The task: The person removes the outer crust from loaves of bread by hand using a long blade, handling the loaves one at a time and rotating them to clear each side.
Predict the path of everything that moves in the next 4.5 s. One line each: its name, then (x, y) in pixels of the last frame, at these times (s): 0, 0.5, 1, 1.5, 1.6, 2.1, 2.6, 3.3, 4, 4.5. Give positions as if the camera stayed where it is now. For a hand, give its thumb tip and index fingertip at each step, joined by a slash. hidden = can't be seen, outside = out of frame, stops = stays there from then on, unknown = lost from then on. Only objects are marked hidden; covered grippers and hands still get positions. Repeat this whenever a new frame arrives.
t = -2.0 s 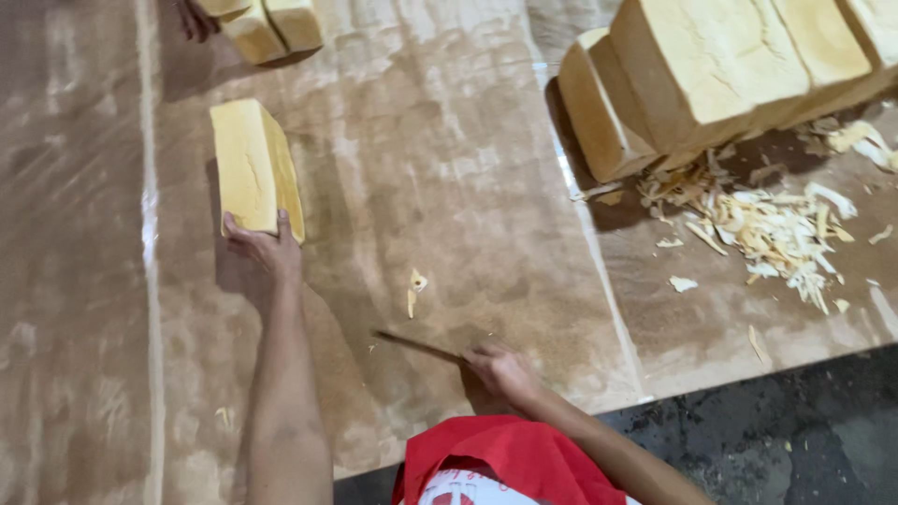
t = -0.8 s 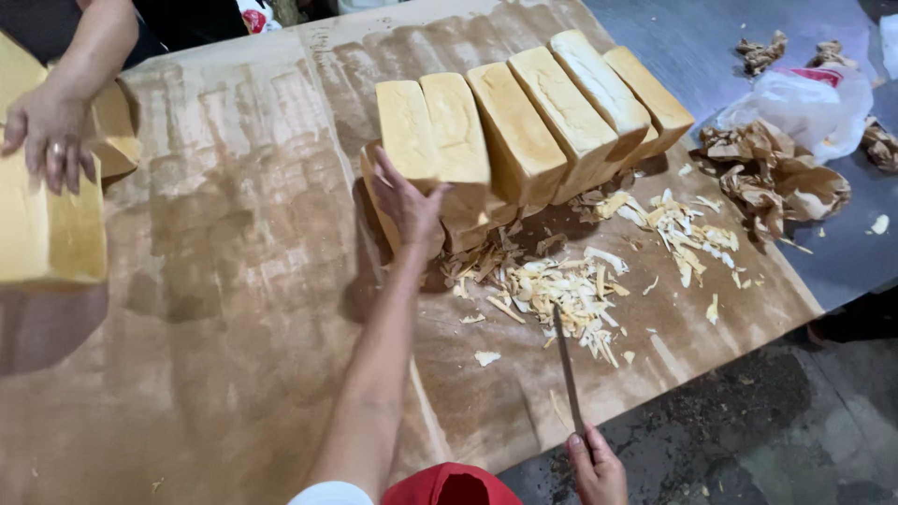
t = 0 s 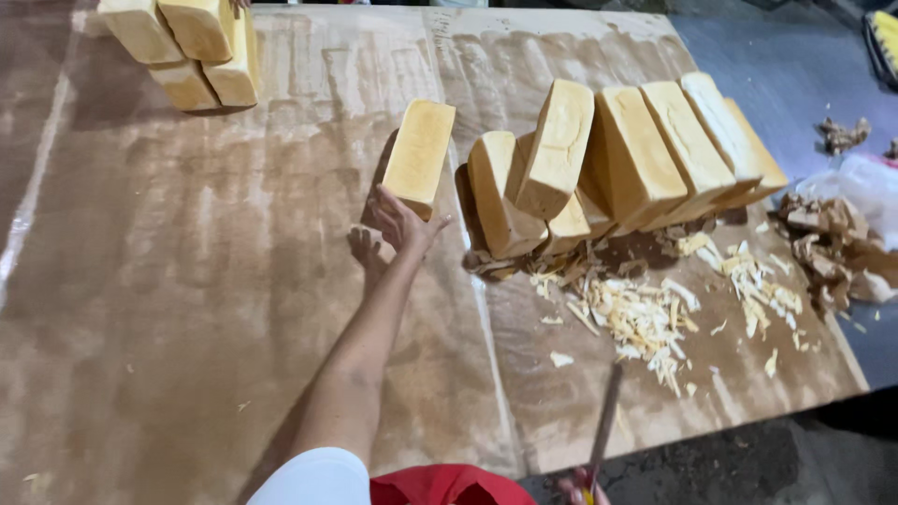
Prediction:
long knife with green and yellow handle: (603, 435) (586, 329) (484, 320) (484, 365) (478, 363) (485, 427) (505, 320) (554, 331) (510, 370) (527, 379)
golden rectangular bread loaf: (417, 157) (443, 232) (460, 332) (455, 334) (454, 335) (452, 335) (466, 320) (502, 379) stops
left hand: (452, 218)/(377, 183) (445, 275)/(416, 192) (460, 379)/(426, 286) (457, 373)/(424, 293) (459, 376)/(427, 295) (455, 374)/(428, 294) (434, 371)/(426, 273) (502, 431)/(478, 332) (509, 429)/(495, 346) (509, 430)/(497, 350)
right hand: (563, 442)/(567, 424) (556, 383)/(554, 361) (506, 374)/(514, 336) (516, 401)/(519, 378) (510, 403)/(514, 380) (520, 443)/(519, 418) (494, 363)/(485, 350) (568, 411)/(580, 376) (562, 444)/(567, 421) (575, 453)/(581, 428)

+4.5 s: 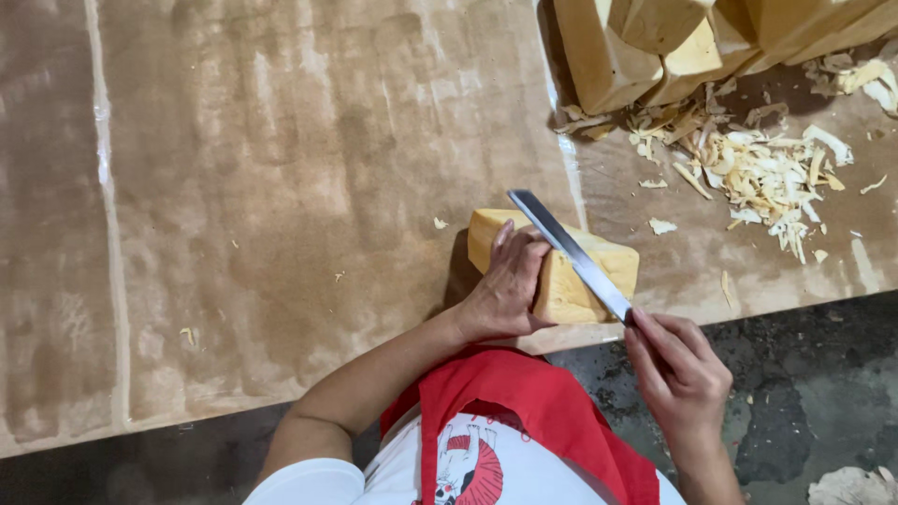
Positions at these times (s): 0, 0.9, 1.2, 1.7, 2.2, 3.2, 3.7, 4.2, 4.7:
long knife with green and yellow handle: (589, 272) (517, 303) (644, 259) (581, 298) (725, 385) (604, 333) (607, 304) (542, 272) (542, 294)
golden rectangular bread loaf: (561, 269) (535, 209) (555, 243) (568, 234) (596, 200) (590, 287) (555, 197) (576, 236) (567, 237)
left hand: (565, 323)/(554, 241) (536, 241)/(486, 187) (485, 274)/(472, 249) (462, 229)/(454, 217) (561, 278)/(549, 172) (574, 338)/(565, 240) (552, 246)/(518, 186) (508, 317)/(496, 280) (507, 314)/(497, 281)
right hand: (641, 351)/(651, 326) (581, 347)/(580, 330) (654, 327)/(669, 304) (620, 344)/(629, 319) (700, 358)/(719, 335) (643, 387)/(652, 361) (653, 365)/(667, 341) (567, 310)/(569, 288) (564, 326)/(564, 307)

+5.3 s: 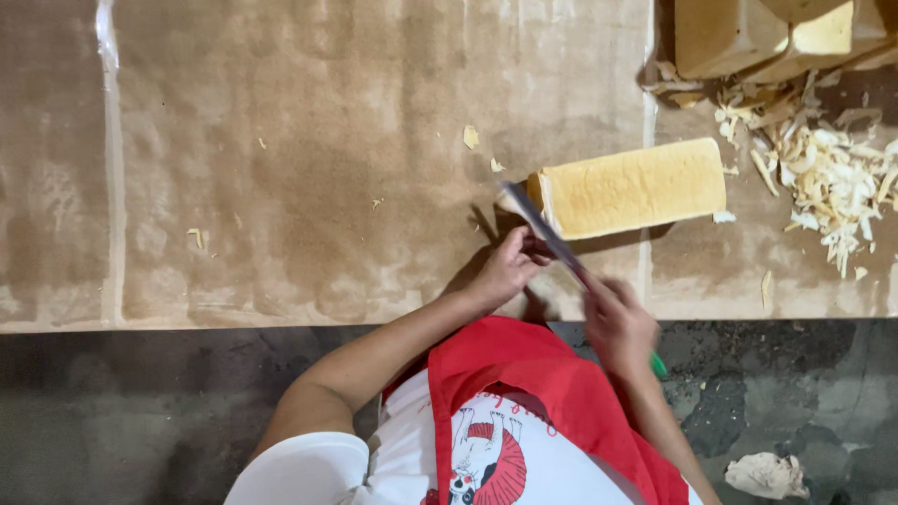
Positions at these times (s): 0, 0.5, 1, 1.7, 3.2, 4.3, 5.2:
long knife with green and yellow handle: (564, 252) (584, 229) (612, 327) (803, 250) (643, 234) (685, 342) (723, 356)
golden rectangular bread loaf: (629, 189) (639, 189) (628, 203) (681, 251) (780, 189) (615, 215) (605, 218)
left hand: (538, 268)/(539, 238) (551, 230)/(542, 220) (531, 218)/(508, 229) (637, 293)/(670, 186) (748, 224)/(733, 132) (591, 256)/(607, 247) (658, 253)/(652, 245)
right hand: (582, 294)/(581, 275) (621, 286)/(623, 264) (632, 371)/(644, 346) (727, 288)/(714, 265) (684, 309)/(697, 287) (702, 384)/(720, 362) (733, 395)/(752, 382)

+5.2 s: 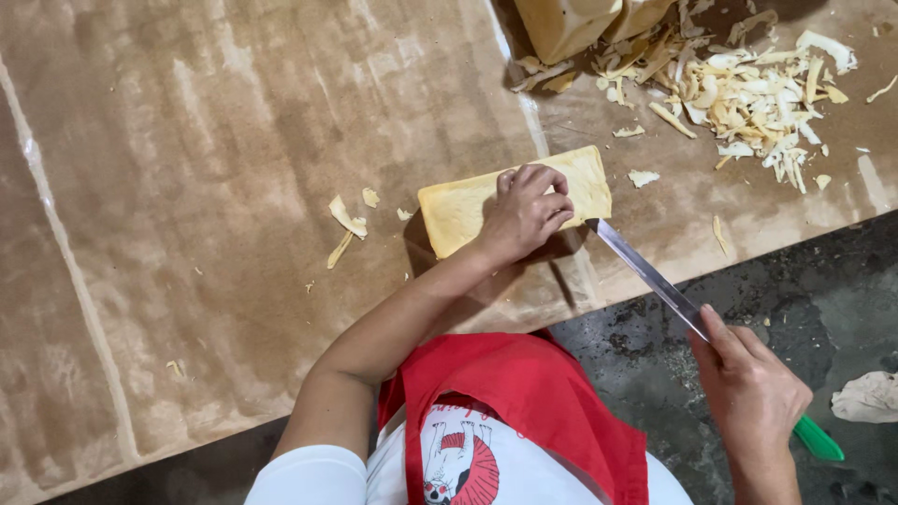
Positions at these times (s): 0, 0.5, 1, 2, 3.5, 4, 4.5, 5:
long knife with green and yellow handle: (673, 297) (718, 275) (635, 167) (662, 164) (402, 116) (548, 194) (714, 119) (540, 151)
golden rectangular bread loaf: (514, 201) (511, 202) (504, 205) (531, 192) (45, 68) (52, 83) stops
golden rectangular bread loaf: outside outside outside outside outside outside (541, 110) (502, 158)
left hand: (570, 217)/(564, 211) (620, 182)/(616, 180) (393, 155)/(397, 151) (432, 230)/(435, 207) (90, 107)/(68, 161) outside (524, 166)/(489, 25) (511, 189)/(472, 111)
right hand: (696, 335)/(709, 315) (732, 337)/(745, 313) (619, 210)/(614, 193) (635, 205)/(630, 199) (439, 161)/(445, 154) (574, 216)/(570, 204) (663, 192)/(664, 157) (584, 223)/(594, 187)

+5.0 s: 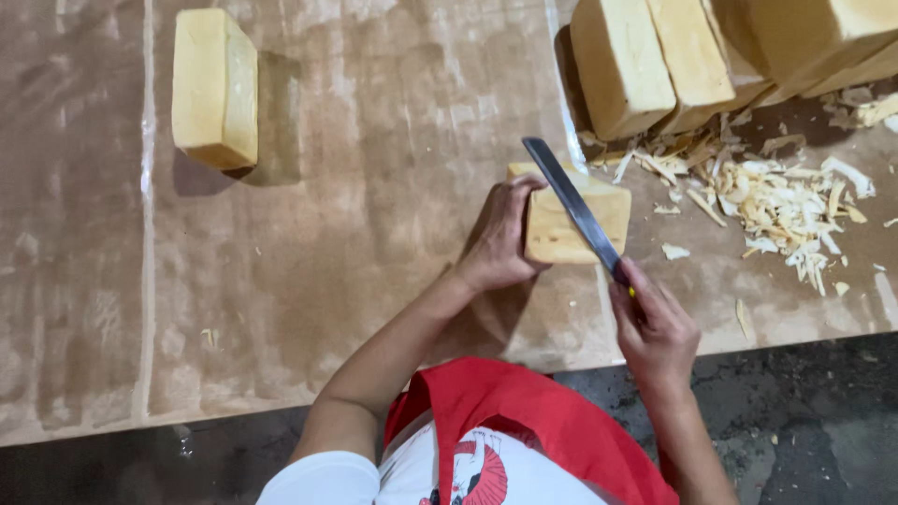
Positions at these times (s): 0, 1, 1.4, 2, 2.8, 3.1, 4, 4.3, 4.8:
long knife with green and yellow handle: (589, 227) (579, 242) (627, 212) (610, 245) (618, 258) (595, 277) (602, 265) (579, 283) (659, 296)
golden rectangular bread loaf: (574, 220) (572, 211) (568, 235) (583, 240) (590, 227) (597, 235) (605, 203) (596, 215) (586, 219)
left hand: (556, 254)/(540, 183) (553, 241)/(554, 174) (527, 263)/(556, 161) (579, 294)/(541, 180) (587, 282)/(547, 173) (591, 286)/(563, 179) (592, 272)/(554, 155) (593, 268)/(550, 157) (572, 276)/(569, 190)
right hand: (618, 296)/(632, 266) (621, 310)/(627, 283) (639, 278)/(648, 247) (636, 314)/(652, 289) (646, 327)/(660, 302) (637, 330)/(647, 306) (634, 339)/(647, 316) (618, 338)/(629, 317) (690, 360)/(706, 340)

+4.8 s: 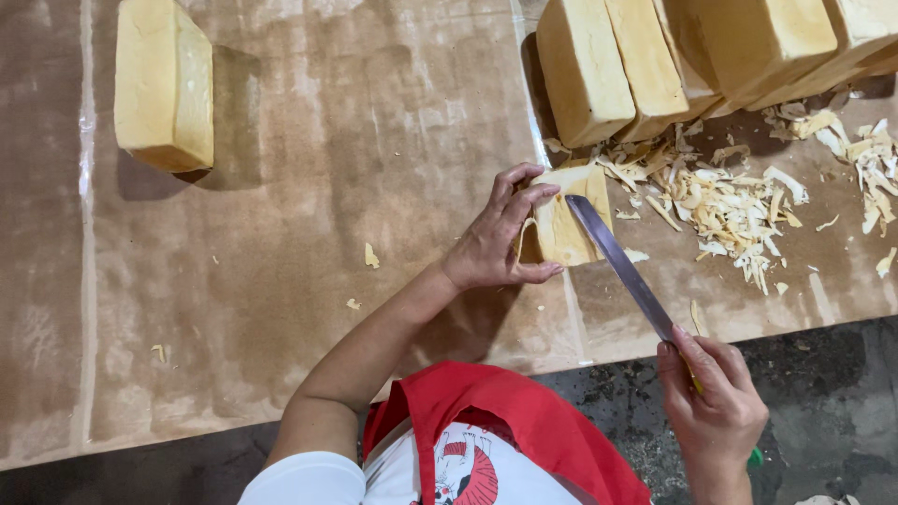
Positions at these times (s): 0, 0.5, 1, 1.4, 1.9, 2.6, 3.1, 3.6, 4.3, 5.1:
long knife with green and yellow handle: (637, 288) (626, 280) (628, 286) (630, 281) (650, 310) (639, 291) (677, 369) (668, 246) (622, 180) hidden
golden rectangular bread loaf: (568, 216) (568, 217) (570, 217) (570, 217) (570, 213) (567, 218) (567, 218) (578, 212) (551, 223) (553, 230)
left hand: (557, 271)/(554, 187) (558, 271)/(559, 189) (557, 270)/(557, 190) (558, 270)/(559, 192) (557, 272)/(546, 170) (555, 270)/(556, 192) (556, 274)/(558, 180) (562, 260)/(565, 194) (528, 220)/(522, 198) (504, 249)/(467, 208)
right hand: (667, 346)/(682, 327) (657, 343)/(663, 318) (659, 345)/(673, 319) (666, 344)/(678, 317) (677, 352)/(687, 340) (670, 348)/(684, 326) (669, 346)/(665, 322) (637, 295)/(657, 270) (586, 238)/(589, 225) unknown

